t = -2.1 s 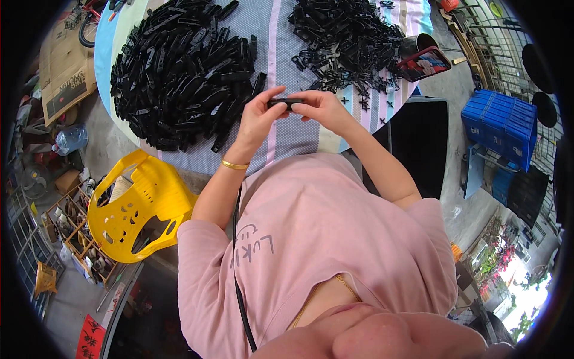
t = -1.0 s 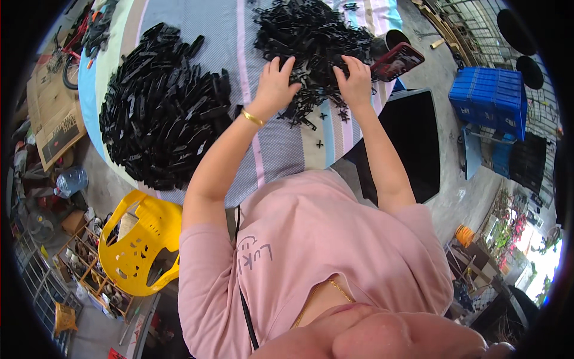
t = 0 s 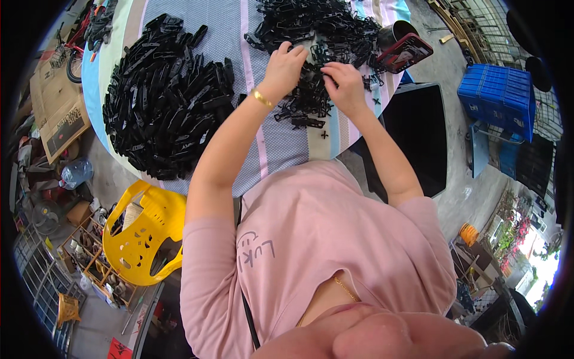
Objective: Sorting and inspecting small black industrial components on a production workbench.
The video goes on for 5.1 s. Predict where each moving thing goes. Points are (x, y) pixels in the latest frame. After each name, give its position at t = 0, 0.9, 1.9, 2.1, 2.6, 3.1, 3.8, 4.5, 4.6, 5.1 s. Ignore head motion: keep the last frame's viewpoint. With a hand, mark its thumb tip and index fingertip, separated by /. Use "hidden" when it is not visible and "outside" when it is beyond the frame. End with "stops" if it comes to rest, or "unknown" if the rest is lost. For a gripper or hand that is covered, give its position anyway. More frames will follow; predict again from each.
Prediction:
black plastic clip: hidden (275, 94) (281, 111) (280, 112) (280, 114) (279, 118) (276, 117) (281, 122) (279, 122) (240, 98)
small black slotted clip piece: hidden hidden hidden hidden hidden hidden (275, 94) (300, 121) hidden hidden
left hand: (298, 63)/(305, 56) (272, 86)/(278, 91) (283, 118)/(281, 105) (280, 119)/(278, 105) (281, 120)/(280, 107) (279, 122)/(280, 111) (260, 118)/(269, 112) (275, 123)/(278, 114) (276, 125)/(279, 114) (234, 106)/(232, 94)
right hand: (326, 77)/(325, 70) (302, 78)/(305, 71) (293, 101)/(291, 101) (294, 104)/(293, 101) (293, 107)/(294, 102) (289, 116)/(291, 107) (275, 98)/(271, 79) (290, 124)/(284, 111) (290, 122)/(285, 109) (318, 49)/(319, 42)

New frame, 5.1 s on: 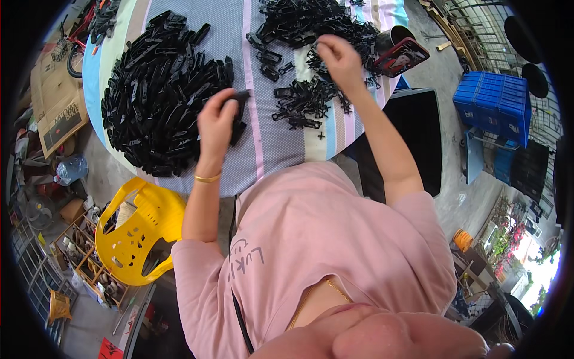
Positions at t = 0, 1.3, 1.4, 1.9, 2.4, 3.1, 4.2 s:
black plastic clip: hidden hidden hidden (272, 95) (269, 110) (277, 108) (275, 122)
left hand: (233, 104)/(231, 92) (247, 95)/(245, 81) (269, 91)/(266, 77) (272, 100)/(278, 98) (264, 118)/(266, 108) (266, 109)/(274, 103) (276, 124)/(278, 113)
right hand: (317, 51)/(318, 44) (331, 38)/(333, 33) (324, 47)/(327, 43) (314, 66)/(313, 58) (302, 47)/(303, 44) (293, 101)/(286, 97) (289, 124)/(282, 119)

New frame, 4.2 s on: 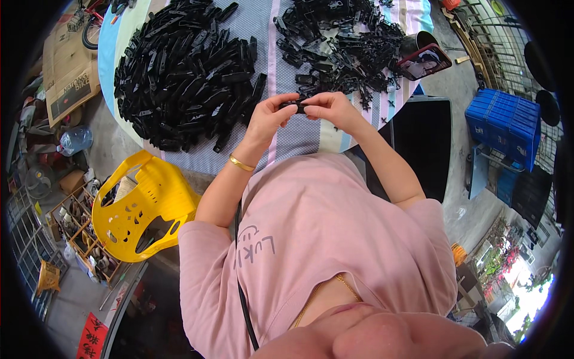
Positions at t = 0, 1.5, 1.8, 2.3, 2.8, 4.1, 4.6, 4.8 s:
black plastic clip: (294, 107) (295, 107) (288, 109) (276, 97) hidden hidden hidden hidden
black plastic clip: hidden hidden hidden hidden hidden (282, 111) (293, 110) (295, 111)
left hand: (295, 109)/(298, 99) (288, 106)/(293, 98) (294, 110)/(294, 98) (262, 96)/(264, 83) (243, 83)/(235, 61) (277, 104)/(287, 103) (282, 111)/(288, 104) (285, 111)/(290, 105)
right hand: (308, 110)/(301, 105) (304, 107)/(303, 102) (301, 104)/(299, 96) (315, 80)/(313, 76) (325, 64)/(323, 53) (298, 113)/(291, 106) (300, 96)/(299, 88) (314, 77)/(316, 69)

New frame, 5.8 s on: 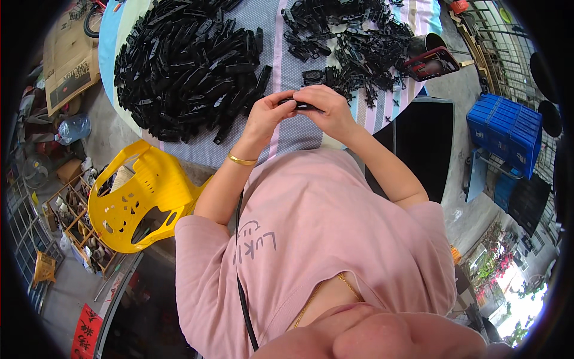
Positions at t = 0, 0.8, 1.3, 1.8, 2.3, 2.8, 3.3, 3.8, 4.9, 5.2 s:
black plastic clip: (297, 105) (197, 63) hidden hidden hidden hidden hidden hidden hidden hidden
black plastic clip: hidden (360, 40) (303, 83) (292, 101) (295, 102) (308, 106) (307, 109) (305, 104) (301, 109) (302, 113)
left hand: (292, 102)/(296, 94) (197, 69)/(193, 59) (304, 95)/(304, 71) (283, 100)/(286, 96) (285, 100)/(289, 96) (307, 109)/(309, 107) (304, 108)/(306, 109) (294, 102)/(302, 97) (293, 105)/(299, 98) (288, 109)/(296, 105)
right hand: (302, 112)/(298, 95) (355, 44)/(358, 35) (311, 85)/(310, 70) (318, 110)/(312, 104) (318, 97)/(317, 87) (316, 103)/(310, 93) (325, 104)/(318, 98) (316, 104)/(315, 101) (309, 107)/(312, 102) (310, 91)/(313, 84)

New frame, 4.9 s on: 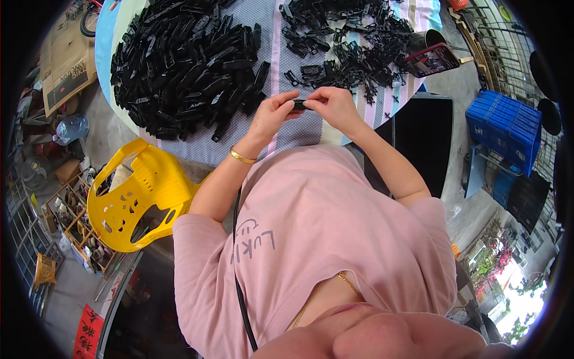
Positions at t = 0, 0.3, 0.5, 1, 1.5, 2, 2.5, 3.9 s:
black plastic clip: (300, 105) (300, 109) (298, 105) (294, 96) (297, 96) (289, 101) (251, 81) hidden
small black slotted clip piece: hidden hidden hidden (305, 78) (303, 91) hidden hidden hidden
left hand: (291, 102)/(297, 94) (287, 106)/(294, 101) (284, 102)/(292, 99) (281, 95)/(289, 91) (285, 96)/(291, 88) (288, 103)/(284, 90) (245, 86)/(245, 74) (277, 106)/(278, 96)
right hand: (307, 103)/(310, 98) (309, 87)/(311, 80) (307, 72)/(300, 61) (311, 77)/(318, 75) (308, 95)/(312, 97) (306, 103)/(311, 93) (325, 67)/(322, 61) (301, 81)/(302, 69)

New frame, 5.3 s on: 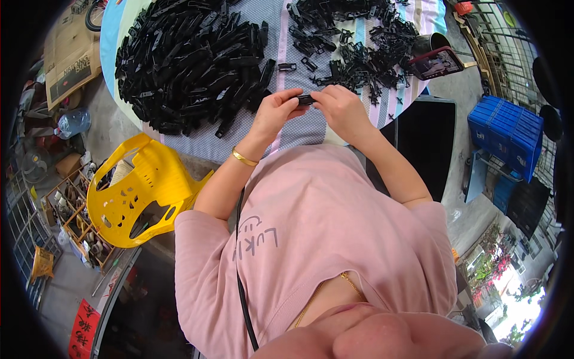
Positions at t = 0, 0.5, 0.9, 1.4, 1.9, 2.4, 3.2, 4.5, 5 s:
black plastic clip: (304, 100) (299, 101) (301, 101) (304, 87) (306, 94) (305, 95) (202, 57) hidden hidden
small black slotted clip piece: hidden hidden (337, 67) (320, 76) (313, 92) (313, 94) hidden hidden hidden
left hand: (295, 99)/(302, 92) (296, 101)/(301, 92) (292, 101)/(296, 94) (294, 89)/(300, 84) (294, 93)/(303, 88) (301, 94)/(304, 84) (199, 63)/(195, 54) (293, 100)/(287, 88) (292, 103)/(286, 82)
right hand: (317, 105)/(315, 95) (313, 107)/(311, 98) (328, 72)/(337, 64) (326, 79)/(324, 75) (315, 100)/(314, 94) (316, 106)/(317, 97) (388, 31)/(384, 25) (305, 87)/(301, 77) (309, 96)/(305, 90)

